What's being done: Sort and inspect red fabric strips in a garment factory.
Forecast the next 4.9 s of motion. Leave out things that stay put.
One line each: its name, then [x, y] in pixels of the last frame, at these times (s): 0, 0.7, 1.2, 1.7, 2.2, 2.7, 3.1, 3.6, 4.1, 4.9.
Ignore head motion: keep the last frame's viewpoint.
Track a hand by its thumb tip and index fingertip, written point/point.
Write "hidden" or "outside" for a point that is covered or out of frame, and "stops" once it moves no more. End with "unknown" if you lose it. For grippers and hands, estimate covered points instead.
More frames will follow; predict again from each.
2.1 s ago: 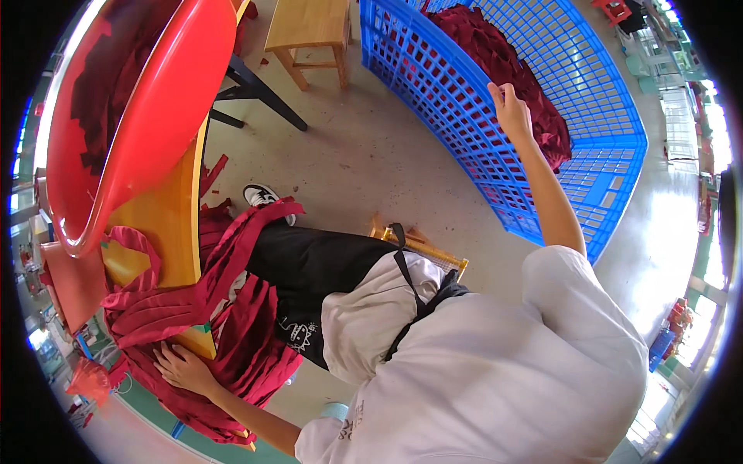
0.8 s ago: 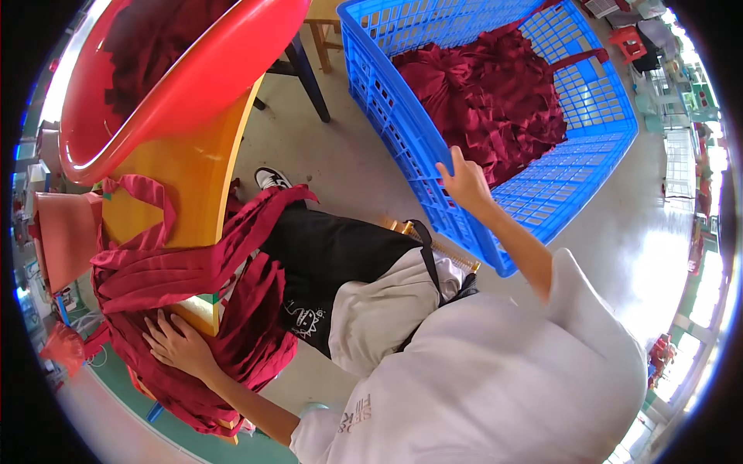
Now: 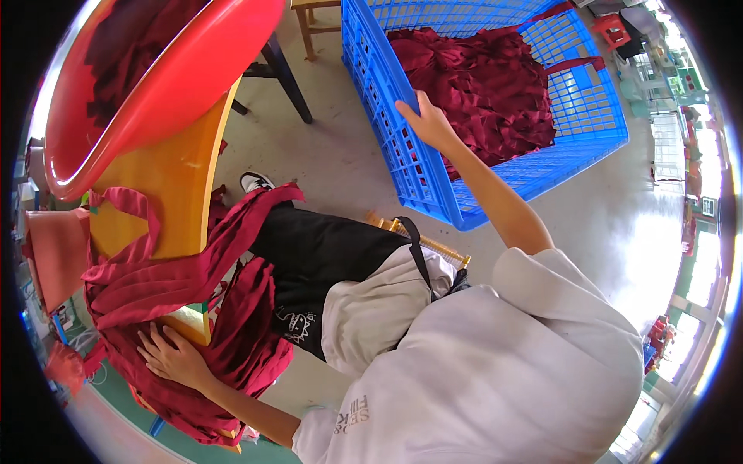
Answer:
blue plastic crate: [482, 104] [476, 108] [471, 109] [446, 125] [412, 132] [402, 129] [405, 105] stops
bunch of red fabric strips: [180, 282] [180, 282] [180, 282] [180, 282] [180, 282] [180, 282] [158, 256] [164, 276] [171, 264] [149, 265]
left hand: [163, 330]/[148, 324] [165, 327]/[151, 322] [164, 329]/[149, 324] [168, 328]/[153, 323] [165, 341]/[155, 332] [258, 297]/[249, 292] [247, 291]/[243, 293] [283, 284]/[277, 277] [287, 270]/[287, 269] [292, 259]/[292, 255]
right hand: [401, 108]/[415, 105] [480, 222]/[480, 206] [453, 209]/[461, 187] [349, 194]/[373, 181] [318, 170]/[340, 162] [307, 162]/[307, 145] [233, 233]/[220, 212] [290, 267]/[268, 248] [302, 264]/[294, 257] [156, 221]/[146, 208]

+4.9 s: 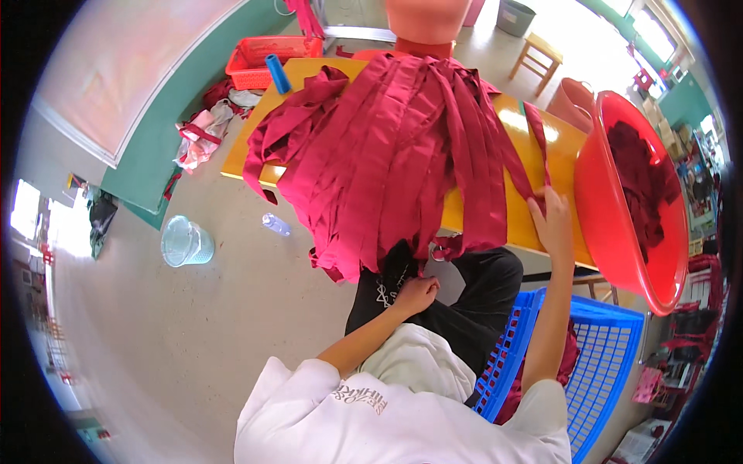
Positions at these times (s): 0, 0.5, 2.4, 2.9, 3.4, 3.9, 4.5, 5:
clear plastic water bottle: [276, 224] [276, 224] hidden [250, 274] [389, 312] [452, 318] [462, 361] [505, 413]
white bottle cap: hidden hidden hidden [267, 329] [363, 258] [460, 298] [466, 380] [473, 267]
single red fabric strip: [536, 186] [520, 231] hidden hidden hidden hidden hidden hidden
left hand: [436, 287]/[435, 286] [438, 301]/[436, 298] [277, 251]/[277, 252] [284, 330]/[278, 317] [404, 314]/[384, 282] [437, 343]/[436, 298] [403, 407]/[458, 381] [470, 403]/[511, 376]
right hand: [531, 202]/[538, 193] [471, 289]/[477, 296] [478, 344]/[477, 332] [377, 337]/[370, 291] [376, 342]/[401, 308] [444, 306]/[478, 315] [450, 393]/[481, 367] [467, 267]/[463, 274]

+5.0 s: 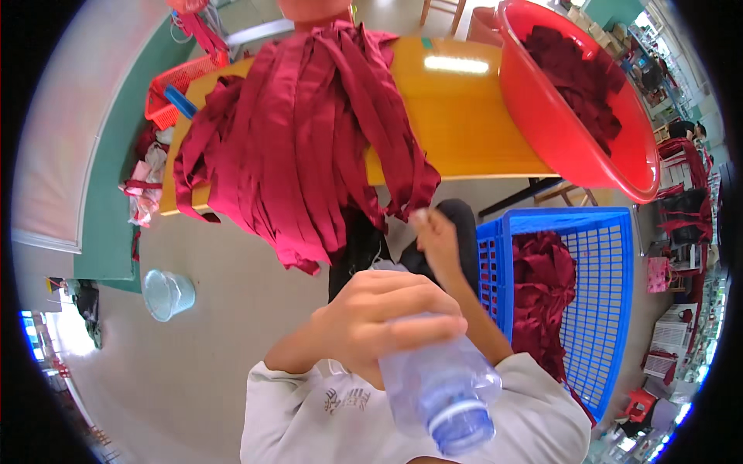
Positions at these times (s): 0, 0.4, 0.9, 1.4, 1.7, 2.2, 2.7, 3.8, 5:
clear plastic water bottle: [435, 377] hidden hidden hidden hidden hidden hidden [348, 321] [236, 272]
white bottle cap: [420, 216] hidden hidden hidden hidden hidden hidden [345, 315] [229, 269]
left hand: [441, 360]/[464, 322] [509, 354]/[510, 398] unknown
right hand: [414, 218]/[413, 227] [396, 255]/[405, 258] [387, 252]/[397, 257] [386, 258]/[394, 255] [388, 257]/[394, 253] [387, 256]/[395, 251] [394, 262]/[404, 257] [398, 332]/[383, 310] [336, 293]/[332, 291]

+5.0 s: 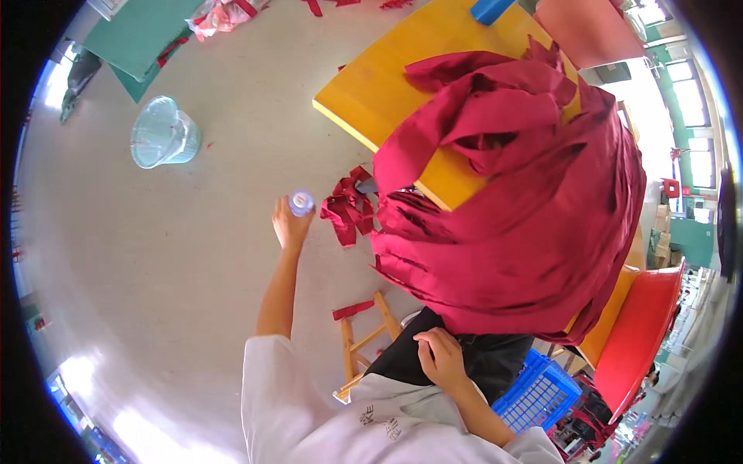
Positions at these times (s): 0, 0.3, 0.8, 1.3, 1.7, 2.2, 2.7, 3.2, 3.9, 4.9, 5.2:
clear plastic water bottle: [301, 204] [308, 187] [302, 202] stops
white bottle cap: [301, 201] [306, 185] [293, 198] stops
bunch of red fabric strips: [610, 282] [610, 282] [610, 282] [610, 282] [610, 282] [606, 278] [612, 257] [615, 267] [613, 269] [620, 262] [621, 265]
left hand: [312, 206]/[292, 203] [318, 195]/[300, 189] [306, 208]/[288, 207] [364, 305]/[367, 294] [429, 350]/[412, 327] [567, 347]/[566, 340] [573, 279]/[585, 267] [584, 293]/[583, 287] [592, 259]/[598, 225] [612, 255]/[600, 267] [608, 254]/[598, 268]
right hand: [421, 343]/[420, 338] [426, 334]/[423, 329] [414, 333]/[412, 326] [423, 367]/[418, 360] [593, 316]/[592, 309] [586, 309]/[580, 303] [578, 298]/[575, 297] [585, 305]/[579, 308] [589, 306]/[598, 297] [598, 294]/[597, 288] [596, 307]/[593, 299]

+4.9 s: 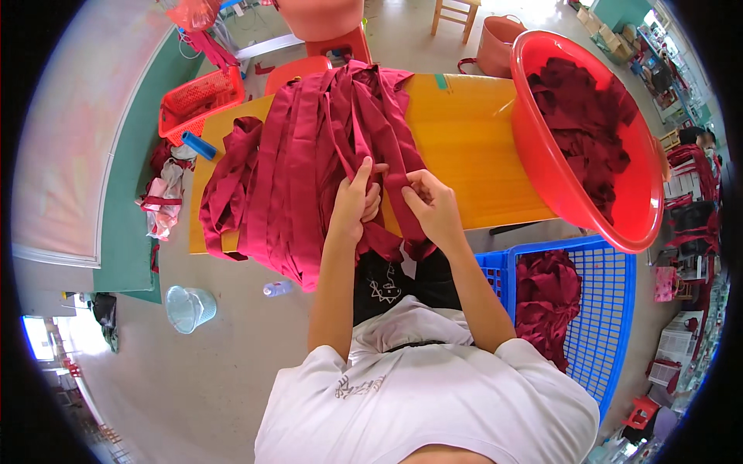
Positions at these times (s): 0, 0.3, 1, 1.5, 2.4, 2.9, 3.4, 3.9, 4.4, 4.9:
bunch of red fabric strips: [377, 157] [377, 159] [399, 142] [396, 145] [414, 152] [403, 157] [447, 145] [479, 179] [491, 179] [428, 209]
left hand: [369, 161]/[388, 171] [375, 161]/[388, 174] [425, 164]/[429, 176] [436, 164]/[445, 174] [424, 165]/[435, 177] [435, 164]/[442, 169] [499, 159]/[503, 165] [425, 125]/[430, 131] [375, 121]/[391, 117] [394, 143]/[414, 146]
right hand: [406, 188]/[407, 183] [401, 201]/[401, 197] [447, 180]/[440, 174] [451, 203]/[448, 208] [476, 176]/[469, 178] [448, 219]/[454, 221] [503, 212]/[499, 194] [574, 248]/[573, 230] [592, 247]/[593, 225] [476, 280]/[470, 258]

